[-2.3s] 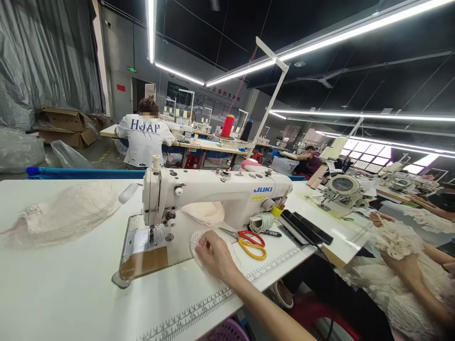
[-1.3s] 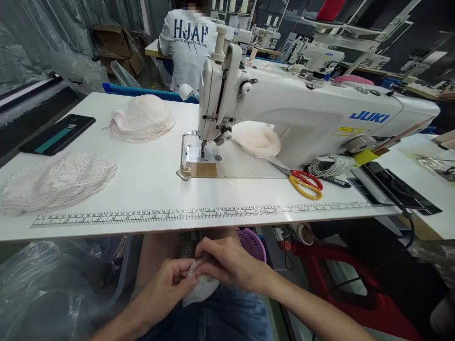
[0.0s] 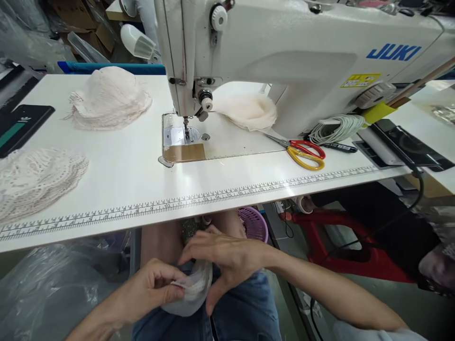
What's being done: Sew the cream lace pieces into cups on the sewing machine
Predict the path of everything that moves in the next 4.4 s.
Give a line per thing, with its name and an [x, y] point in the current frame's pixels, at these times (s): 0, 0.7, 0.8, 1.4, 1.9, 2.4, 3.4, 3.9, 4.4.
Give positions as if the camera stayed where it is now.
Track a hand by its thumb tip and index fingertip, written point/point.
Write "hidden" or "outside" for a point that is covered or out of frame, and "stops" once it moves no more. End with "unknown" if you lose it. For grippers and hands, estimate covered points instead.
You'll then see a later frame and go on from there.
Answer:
cream lace cup piece with mesh lining: [189, 289] [190, 281] [192, 279] [190, 276] [190, 276] [195, 275] [196, 275] [197, 274] [200, 273]
left hand: [192, 290]/[200, 287] [194, 283]/[187, 293] [194, 281]/[188, 290] [194, 276]/[187, 285] [192, 275]/[184, 285] [193, 276]/[187, 285] [199, 278]/[196, 282] [191, 279]/[192, 270] [194, 274]/[195, 279]
right hand: [207, 307]/[181, 268] [205, 276]/[198, 276] [207, 277]/[199, 276] [206, 271]/[199, 272] [210, 280]/[204, 271] [211, 269]/[207, 272] [207, 279]/[207, 276] [210, 281]/[210, 277] [214, 280]/[214, 278]

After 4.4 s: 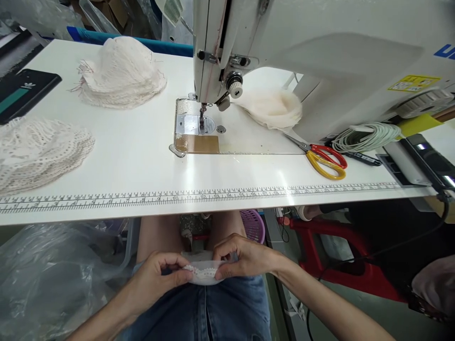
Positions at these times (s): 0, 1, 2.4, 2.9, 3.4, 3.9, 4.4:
cream lace cup piece with mesh lining: [202, 272] [197, 278] [194, 281] [190, 286] [189, 284] [190, 284] [197, 280]
left hand: [196, 272]/[196, 276] [200, 282]/[193, 288] [179, 283]/[168, 296] [189, 285]/[184, 293] [186, 286]/[182, 297] [187, 286]/[183, 296] [193, 280]/[191, 284]
right hand: [217, 281]/[216, 278] [213, 291]/[211, 283] [227, 277]/[220, 277] [209, 293]/[205, 289] [203, 297]/[199, 287] [205, 295]/[200, 288] [206, 295]/[206, 287]

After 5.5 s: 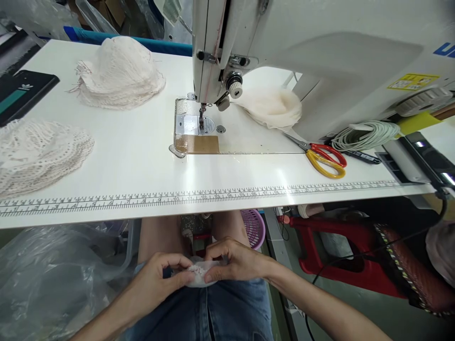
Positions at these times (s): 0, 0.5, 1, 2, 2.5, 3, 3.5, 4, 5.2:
cream lace cup piece with mesh lining: [198, 274] [198, 275] [202, 276] [202, 270] [211, 286] [198, 267] [199, 271] [197, 279] [199, 281]
left hand: [197, 272]/[197, 276] [196, 271]/[199, 274] [205, 274]/[204, 282] [201, 270]/[203, 278] [199, 280]/[201, 239] [186, 265]/[185, 279] [198, 281]/[194, 282] [190, 284]/[193, 290] [195, 287]/[188, 295]
right hand: [206, 286]/[208, 279] [199, 282]/[203, 276] [203, 283]/[207, 278] [205, 276]/[208, 272] [208, 270]/[199, 288] [203, 266]/[206, 256] [210, 260]/[213, 256] [203, 278]/[205, 271] [205, 272]/[204, 275]

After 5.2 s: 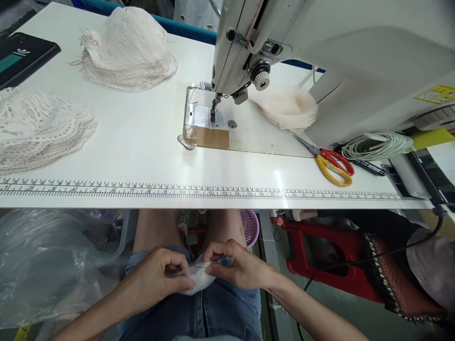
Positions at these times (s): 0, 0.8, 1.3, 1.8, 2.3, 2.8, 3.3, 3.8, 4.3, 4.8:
cream lace cup piece with mesh lining: [198, 277] [197, 281] [198, 282] [198, 279] [199, 278] [199, 272] [195, 272] [194, 267] [194, 267] [191, 266]
left hand: [194, 282]/[186, 289] [193, 284]/[181, 292] [197, 289]/[189, 290] [194, 284]/[186, 290] [196, 288]/[191, 291] [197, 288]/[186, 290] [189, 278]/[190, 283] [183, 279]/[192, 266] [174, 287]/[188, 266] [171, 290]/[186, 257]
right hand: [206, 269]/[204, 271] [201, 288]/[199, 279] [202, 280]/[200, 279] [203, 286]/[203, 280] [204, 280]/[205, 279] [208, 276]/[209, 274] [217, 256]/[218, 256] [216, 252]/[218, 252] stops

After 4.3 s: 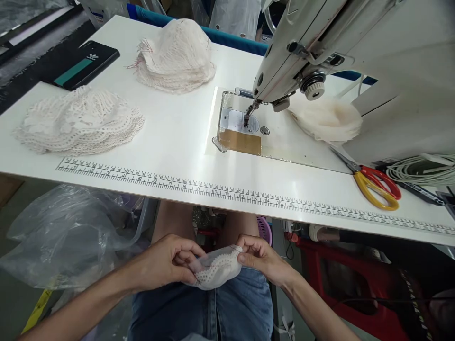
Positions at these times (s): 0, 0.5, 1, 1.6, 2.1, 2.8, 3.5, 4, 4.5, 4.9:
cream lace cup piece with mesh lining: [216, 267] [213, 265] [213, 267] [214, 272] [215, 273] [213, 270] [224, 282] [231, 285] [234, 279] [236, 273]
scissors with red and yellow handles: [368, 179] [368, 179] [368, 179] [368, 179] [368, 179] [368, 179] [368, 179] [368, 179] [366, 177] [364, 190]
left hand: [199, 282]/[211, 265] [195, 284]/[208, 256] [195, 279]/[197, 279] [203, 289]/[205, 283] [207, 284]/[205, 289] [209, 279]/[203, 285] [228, 283]/[215, 282] [239, 280]/[216, 278] unknown
right hand: [238, 257]/[238, 259] [236, 257]/[237, 258] [236, 259]/[236, 260] [226, 274]/[230, 274] [223, 273]/[224, 274] [218, 277]/[220, 276] [228, 286]/[230, 280] [234, 284]/[236, 281] [406, 185]/[396, 183] [384, 200]/[387, 185]

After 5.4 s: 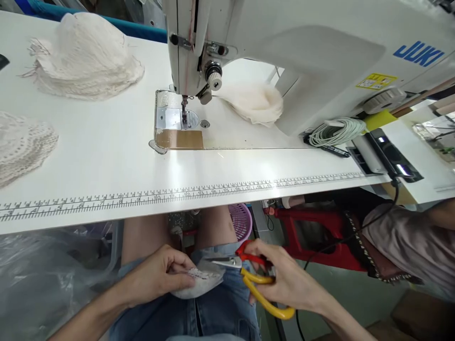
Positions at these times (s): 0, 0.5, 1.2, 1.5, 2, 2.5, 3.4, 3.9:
cream lace cup piece with mesh lining: [198, 279] [196, 280] [196, 280] [197, 279] [198, 278] [198, 277] [188, 267] [185, 270]
scissors with red and yellow handles: [251, 272] [240, 281] [239, 281] [239, 281] [238, 280] [235, 279] [278, 166] [274, 165]
left hand: [198, 283]/[196, 286] [196, 282]/[192, 289] [198, 279]/[194, 287] [199, 277]/[195, 287] [202, 277]/[195, 287] [201, 274]/[194, 285] [192, 264]/[191, 266] [190, 265]/[187, 274]
right hand: [251, 293]/[249, 263] [242, 299]/[234, 270] [239, 295]/[232, 272] [235, 298]/[231, 273] [234, 301]/[231, 271] [232, 306]/[230, 274] [283, 168]/[282, 160] [182, 274]/[198, 267]

